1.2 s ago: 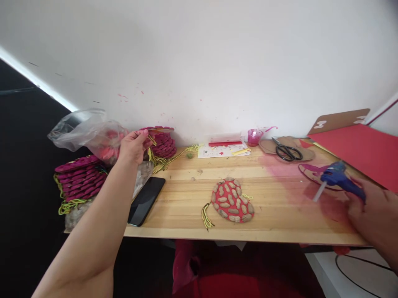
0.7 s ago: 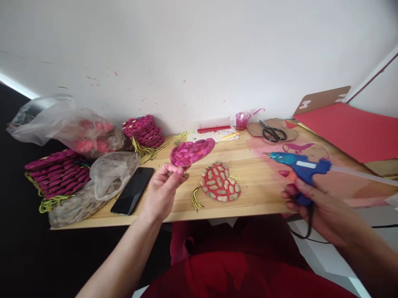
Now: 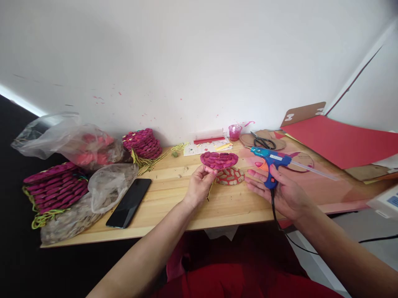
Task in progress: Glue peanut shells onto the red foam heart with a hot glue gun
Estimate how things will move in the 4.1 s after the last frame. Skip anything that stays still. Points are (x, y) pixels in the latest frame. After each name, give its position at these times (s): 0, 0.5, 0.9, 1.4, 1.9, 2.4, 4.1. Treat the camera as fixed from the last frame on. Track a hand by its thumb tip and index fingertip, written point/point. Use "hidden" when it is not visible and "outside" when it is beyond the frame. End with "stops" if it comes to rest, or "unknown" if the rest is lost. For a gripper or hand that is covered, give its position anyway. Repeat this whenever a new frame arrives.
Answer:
blue hot glue gun: (274, 161) (290, 153) (244, 159) (263, 159) (263, 164) (264, 168) hidden
heart with magenta peanut shells: (219, 160) (231, 153) (201, 179) (218, 187) (220, 190) (225, 192) (225, 192)
red foam heart with plain peanut shells: (229, 175) (240, 165) (229, 162) (235, 160) stops
left hand: (219, 171)/(212, 175) (230, 162)/(223, 167) (202, 192)/(196, 197) (218, 203)/(210, 208) (223, 217)/(220, 213) (208, 215)/(213, 214) (185, 154)/(186, 155)
right hand: (267, 168)/(261, 166) (283, 157)/(273, 155) (242, 164)/(236, 165) (255, 165)/(252, 162) unknown

